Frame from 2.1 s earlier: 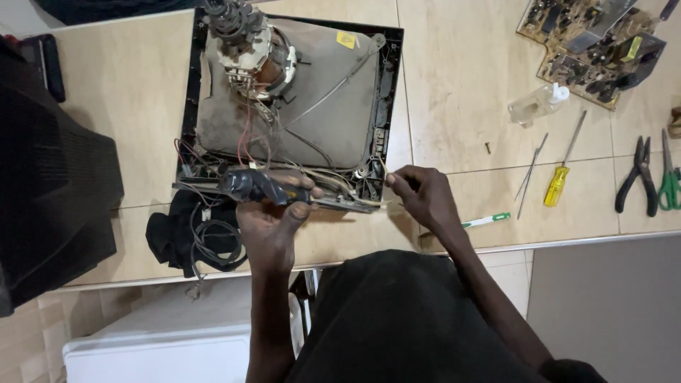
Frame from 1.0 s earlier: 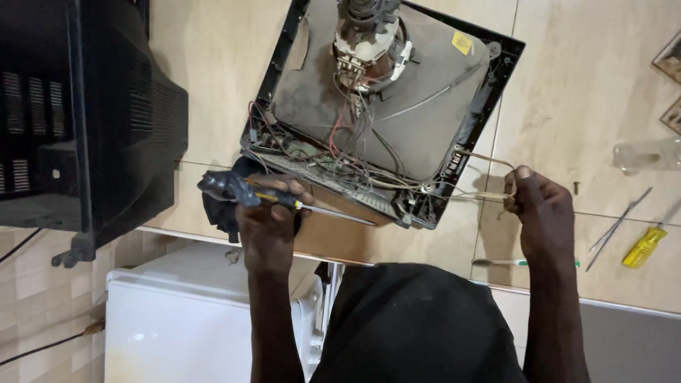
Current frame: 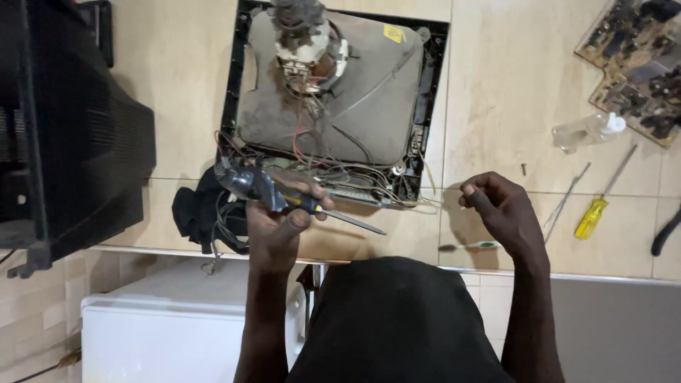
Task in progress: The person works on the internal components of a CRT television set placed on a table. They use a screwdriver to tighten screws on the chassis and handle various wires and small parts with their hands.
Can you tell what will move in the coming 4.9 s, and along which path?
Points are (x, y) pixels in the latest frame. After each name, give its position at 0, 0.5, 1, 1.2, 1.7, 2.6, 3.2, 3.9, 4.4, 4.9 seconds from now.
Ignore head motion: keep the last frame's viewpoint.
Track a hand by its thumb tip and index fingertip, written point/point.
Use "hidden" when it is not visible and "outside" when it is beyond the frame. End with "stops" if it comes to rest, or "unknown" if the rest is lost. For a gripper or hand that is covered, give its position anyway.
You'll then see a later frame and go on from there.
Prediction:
black and yellow screwdriver: (300, 201) (331, 197) (318, 193) (337, 188) (346, 186) (353, 184) stops
left hand: (309, 212)/(307, 190) (336, 214)/(332, 188) (328, 209)/(323, 194) (362, 209)/(342, 185) (362, 205)/(352, 182) (365, 204)/(356, 186) stops
right hand: (464, 187)/(459, 188) (550, 184)/(556, 184) (474, 180)/(476, 156) (419, 185)/(412, 161) (411, 191)/(405, 164) (410, 169)/(407, 158) (401, 169)/(400, 160) (409, 171)/(405, 164) (415, 168)/(412, 160) (416, 166)/(415, 157)

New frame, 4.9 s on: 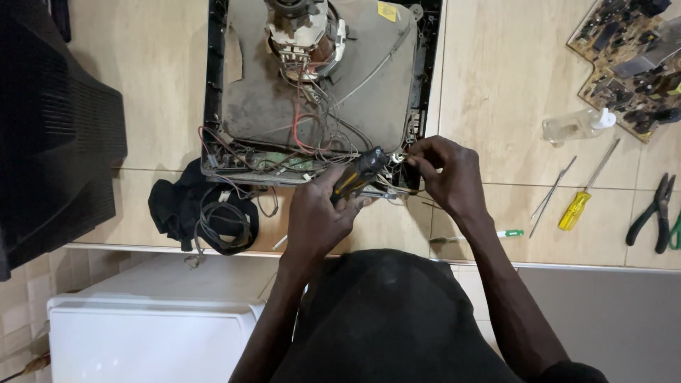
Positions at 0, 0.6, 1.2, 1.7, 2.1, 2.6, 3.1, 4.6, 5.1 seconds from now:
right hand: (412, 160)/(411, 150) (411, 165)/(410, 155) (404, 162)/(400, 153) (399, 159)/(398, 152) (394, 160)/(404, 154) (393, 161)/(403, 161) (396, 160)/(402, 159) (392, 155)/(404, 161) (397, 162)/(407, 150)

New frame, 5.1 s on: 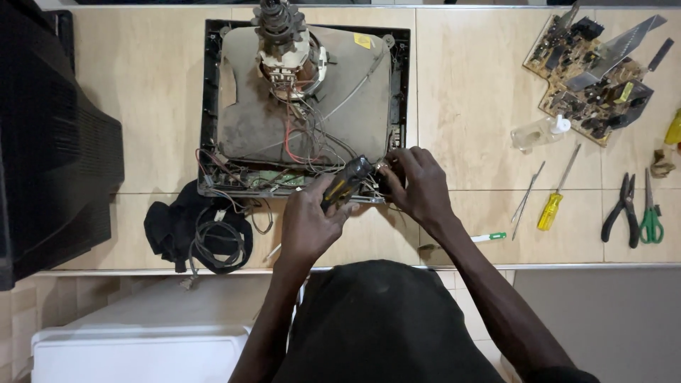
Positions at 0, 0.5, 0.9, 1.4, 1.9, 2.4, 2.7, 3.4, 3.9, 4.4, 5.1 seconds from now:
black and yellow screwdriver: (342, 185) (343, 185) (343, 185) (344, 184) (343, 187) (342, 187) (343, 189) (441, 202) (539, 163) (473, 152) (452, 152)
left hand: (350, 205)/(347, 188) (352, 205)/(346, 189) (352, 207)/(348, 188) (353, 208)/(348, 189) (351, 207)/(349, 187) (351, 206)/(347, 190) (359, 211)/(350, 194) (449, 220)/(446, 208) (393, 163)/(385, 156) (368, 170)/(381, 161) (367, 173)/(386, 162)
right hand: (382, 171)/(389, 159) (381, 169)/(390, 168) (385, 171)/(387, 164) (385, 173)/(393, 174) (382, 170)/(387, 166) (383, 169)/(389, 170) (384, 173)/(392, 163) (464, 205)/(443, 174) (621, 147)/(592, 131) (484, 153)/(498, 122) (455, 156)/(467, 128)

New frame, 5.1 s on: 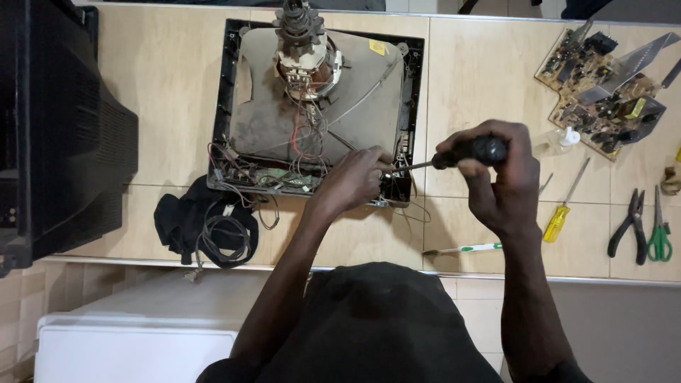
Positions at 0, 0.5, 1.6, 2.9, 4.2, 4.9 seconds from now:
black and yellow screwdriver: (458, 156) (451, 154) (430, 155) (427, 151) (410, 156) (422, 157)
left hand: (374, 175)/(392, 166) (370, 178)/(392, 163) (404, 168)/(429, 139) (427, 186)/(420, 152) (395, 166)/(410, 161) (411, 167)/(425, 167)
right hand: (461, 161)/(474, 134) (457, 165)/(456, 134) (375, 155)/(452, 159) (413, 130)/(451, 154) (405, 171)/(390, 141) (429, 179)/(402, 138)

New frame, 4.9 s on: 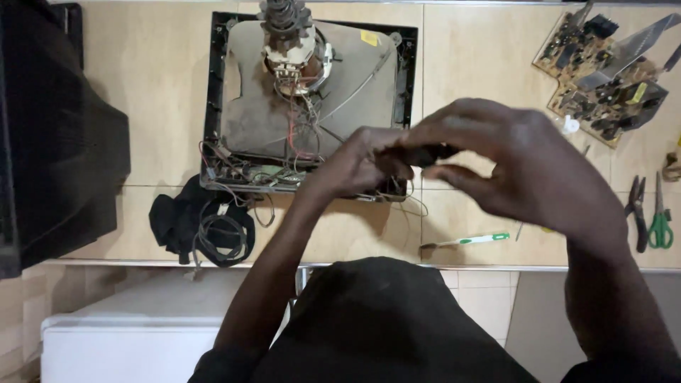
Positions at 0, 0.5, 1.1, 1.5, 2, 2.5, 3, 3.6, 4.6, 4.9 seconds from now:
black and yellow screwdriver: (420, 154) (429, 138) (437, 134) (413, 147) (402, 157) (424, 148) (418, 147) (431, 143) (404, 151) (419, 140)
left hand: (409, 164)/(423, 164) (395, 165)/(428, 156) (402, 159)/(417, 144) (373, 154)/(417, 146) (401, 170)/(419, 166) (395, 160)/(418, 140) (400, 164)/(409, 137) (401, 168)/(430, 141) (369, 161)/(417, 138) (382, 165)/(421, 138)
right hand: (428, 178)/(398, 136) (390, 144)/(460, 145) (396, 117)/(462, 139) (399, 152)/(423, 142) (409, 168)/(405, 149) (398, 152)/(452, 152) (398, 137)/(440, 150) (413, 133)/(452, 136) (384, 141)/(422, 141) (377, 147)/(442, 135)

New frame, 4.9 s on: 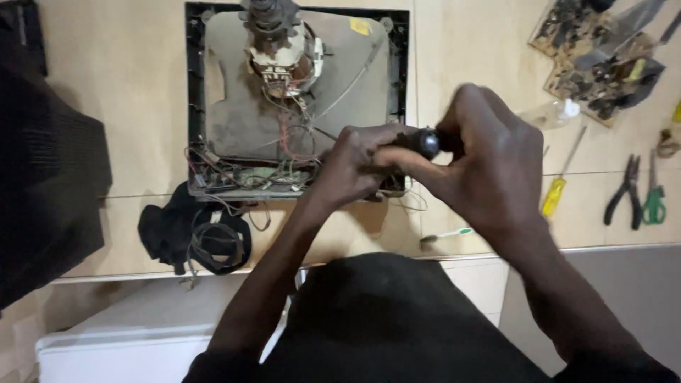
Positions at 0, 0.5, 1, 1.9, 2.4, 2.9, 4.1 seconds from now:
black and yellow screwdriver: (424, 143) (415, 143) (418, 165) (423, 155) (425, 155) (423, 153) (523, 132)
left hand: (383, 168)/(425, 138) (379, 162)/(420, 143) (393, 169)/(414, 161) (387, 164)/(405, 159) (388, 165)/(411, 157) (392, 164)/(409, 158) (371, 177)/(398, 144)
right hand: (380, 154)/(451, 139) (393, 149)/(427, 137) (415, 194)/(387, 163) (406, 173)/(402, 149) (409, 174)/(404, 149) (405, 173)/(401, 146) (557, 125)/(574, 103)

